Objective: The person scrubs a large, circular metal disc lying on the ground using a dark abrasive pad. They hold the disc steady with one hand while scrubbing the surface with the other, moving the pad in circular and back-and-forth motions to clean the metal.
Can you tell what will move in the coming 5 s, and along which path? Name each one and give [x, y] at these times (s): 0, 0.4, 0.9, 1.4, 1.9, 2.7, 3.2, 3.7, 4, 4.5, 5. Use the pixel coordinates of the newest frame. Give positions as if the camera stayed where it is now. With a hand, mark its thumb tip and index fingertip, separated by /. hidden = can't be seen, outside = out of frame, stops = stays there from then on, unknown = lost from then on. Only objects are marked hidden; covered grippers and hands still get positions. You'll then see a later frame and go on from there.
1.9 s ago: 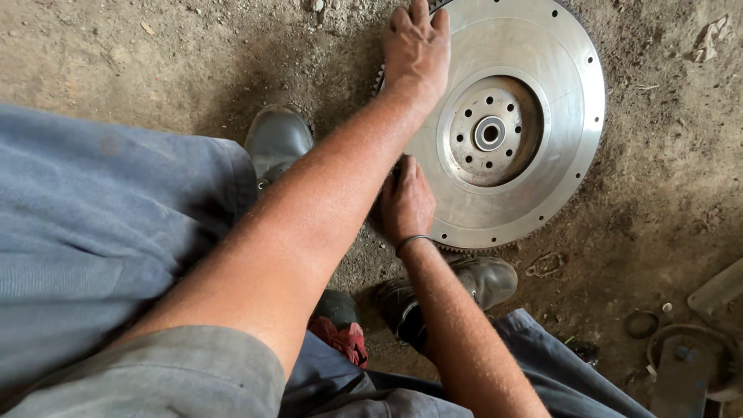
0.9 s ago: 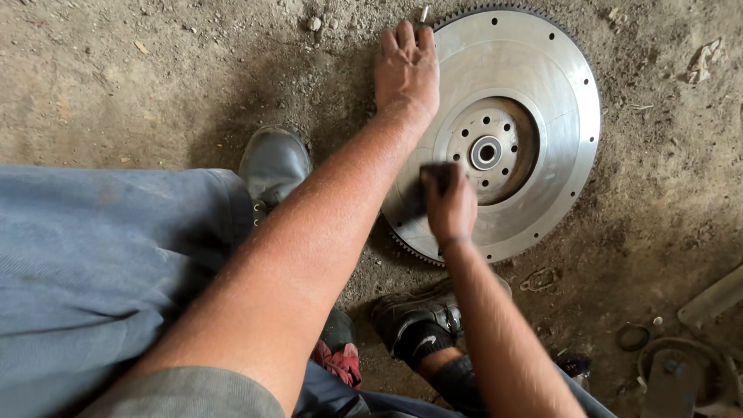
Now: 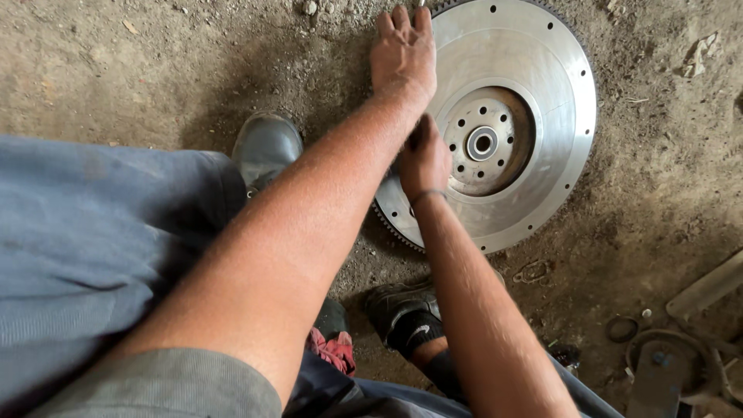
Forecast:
dark abrasive pad: [417, 131] [396, 184] [394, 198] [392, 179] [394, 185] [398, 194] [408, 164] [438, 140] [446, 168] [405, 189] [403, 154]
left hand: [397, 73]/[410, 15] [391, 66]/[409, 2] [386, 64]/[408, 6] [391, 64]/[411, 9] [392, 59]/[410, 6] [386, 61]/outside [392, 57]/[409, 7] [386, 59]/[408, 1] [397, 54]/[412, 8] [405, 61]/[414, 10] [394, 41]/outside
right hand: [403, 138]/[414, 127] [387, 187]/[398, 177] [384, 204]/[395, 195] [382, 190]/[392, 174] [382, 156]/[390, 142] [390, 200]/[400, 184] [402, 166]/[405, 160] [429, 140]/[439, 138] [432, 163]/[445, 162] [397, 191]/[404, 180] [394, 159]/[401, 145]

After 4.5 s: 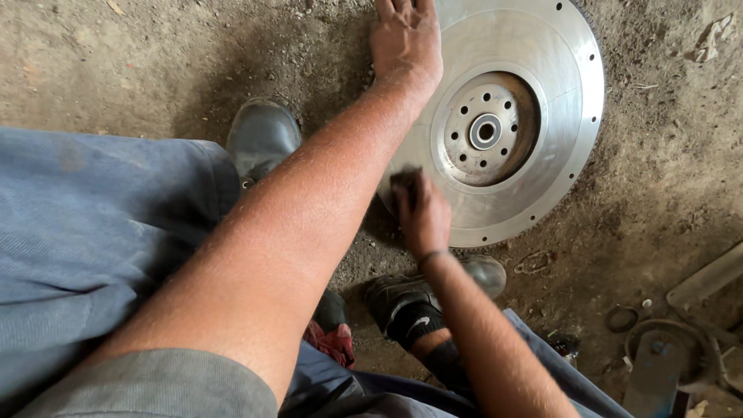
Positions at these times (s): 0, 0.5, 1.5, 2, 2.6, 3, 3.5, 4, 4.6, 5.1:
dark abrasive pad: [405, 181] [403, 145] [396, 151] [392, 155] [394, 167] [427, 208] [395, 172] [427, 120] [447, 134] [450, 149]
left hand: [405, 48]/outside [393, 27]/outside [417, 4]/[402, 2] [426, 16]/[417, 13] outside/[418, 28] [424, 6]/[418, 31] [429, 12]/[420, 32] [425, 17]/[416, 33] [426, 25]/[412, 31] [432, 16]/[424, 39]
right hand: [397, 183]/[405, 172] [393, 150]/[401, 136] [377, 138]/[386, 126] [381, 161]/[389, 146] [387, 175]/[398, 161] [420, 216]/[428, 201] [390, 184]/[401, 172] [417, 123]/[426, 117] [438, 135]/[452, 132] [440, 149]/[455, 144]

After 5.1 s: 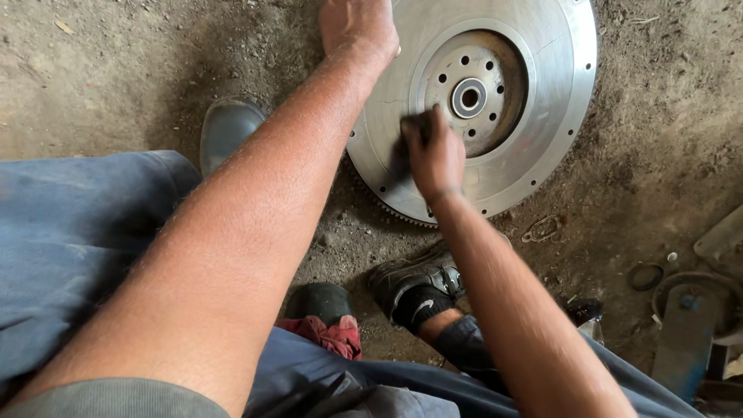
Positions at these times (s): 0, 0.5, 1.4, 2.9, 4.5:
dark abrasive pad: [418, 124] [398, 139] [376, 111] [426, 150] [427, 148]
left hand: outside/[376, 14] outside outside [362, 2]/outside outside
right hand: [407, 126]/[423, 118] [389, 143]/[399, 134] [365, 116]/[372, 107] [416, 150]/[425, 146] [420, 149]/[427, 147]

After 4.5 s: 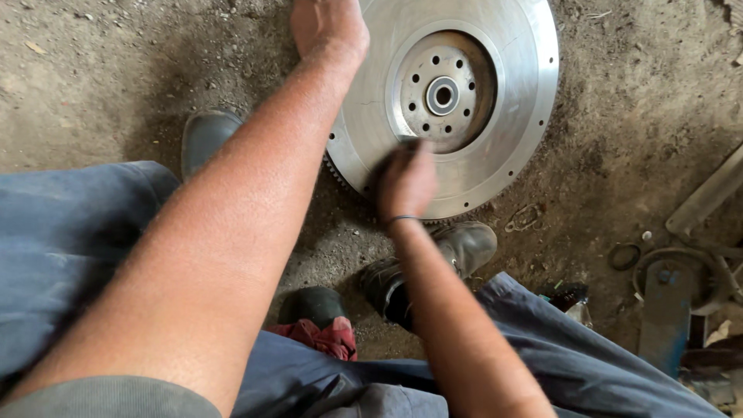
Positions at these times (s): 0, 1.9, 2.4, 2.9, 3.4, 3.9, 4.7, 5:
dark abrasive pad: [407, 146] [398, 188] [348, 123] [346, 115] [362, 160] [354, 166] [360, 103] [355, 165]
right hand: [401, 148]/[407, 146] [384, 195]/[392, 186] [344, 141]/[354, 128] [336, 132]/[344, 121] [354, 168]/[362, 154] [348, 176]/[354, 157] [330, 164]/[340, 112] [331, 211]/[334, 163]

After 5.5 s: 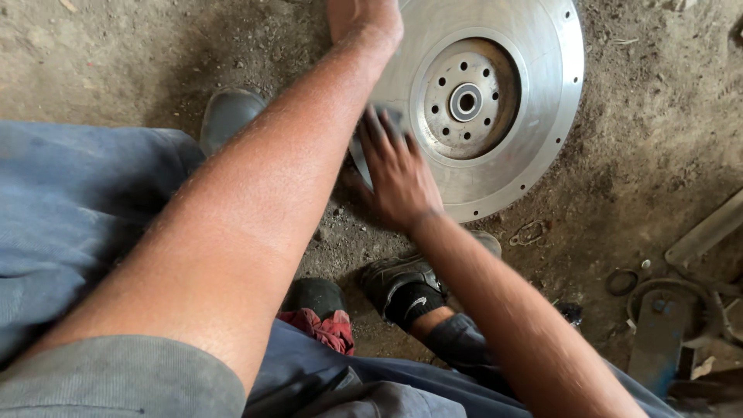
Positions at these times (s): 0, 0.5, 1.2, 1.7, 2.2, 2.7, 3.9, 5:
dark abrasive pad: [384, 120] [377, 102] [408, 131] [417, 97] [418, 79] [392, 117] [373, 155] [406, 172]
right hand: [349, 174]/[364, 122] [332, 166]/[344, 114] [361, 185]/[398, 124] [369, 159]/[410, 98] [362, 137]/[404, 75] [349, 180]/[377, 113] [338, 223]/[358, 154] [368, 235]/[395, 159]

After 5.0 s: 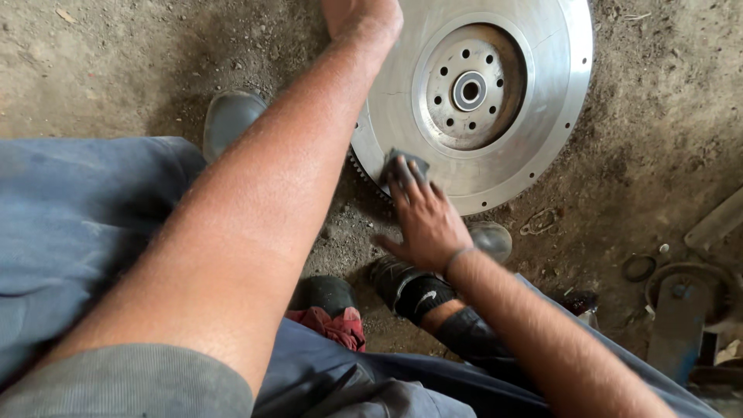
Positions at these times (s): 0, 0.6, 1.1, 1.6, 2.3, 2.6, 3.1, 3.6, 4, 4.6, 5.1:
dark abrasive pad: [405, 168] [385, 149] [380, 125] [380, 106] [405, 184] [405, 189] [470, 182] [450, 168] [405, 160] [469, 157] [453, 147]
left hand: outside outside outside [374, 7]/outside [478, 142]/[487, 119] [478, 116]/[495, 67] [384, 116]/[403, 47] [384, 65]/[403, 3] [392, 58]/outside outside outside
right hand: [370, 233]/[393, 156] [351, 215]/[373, 141] [347, 195]/[364, 123] [334, 178]/[346, 115] [369, 216]/[396, 181] [362, 229]/[397, 185] [410, 176]/[464, 167] [387, 167]/[446, 151] [343, 178]/[405, 151] [405, 156]/[467, 142] [395, 159]/[435, 149]

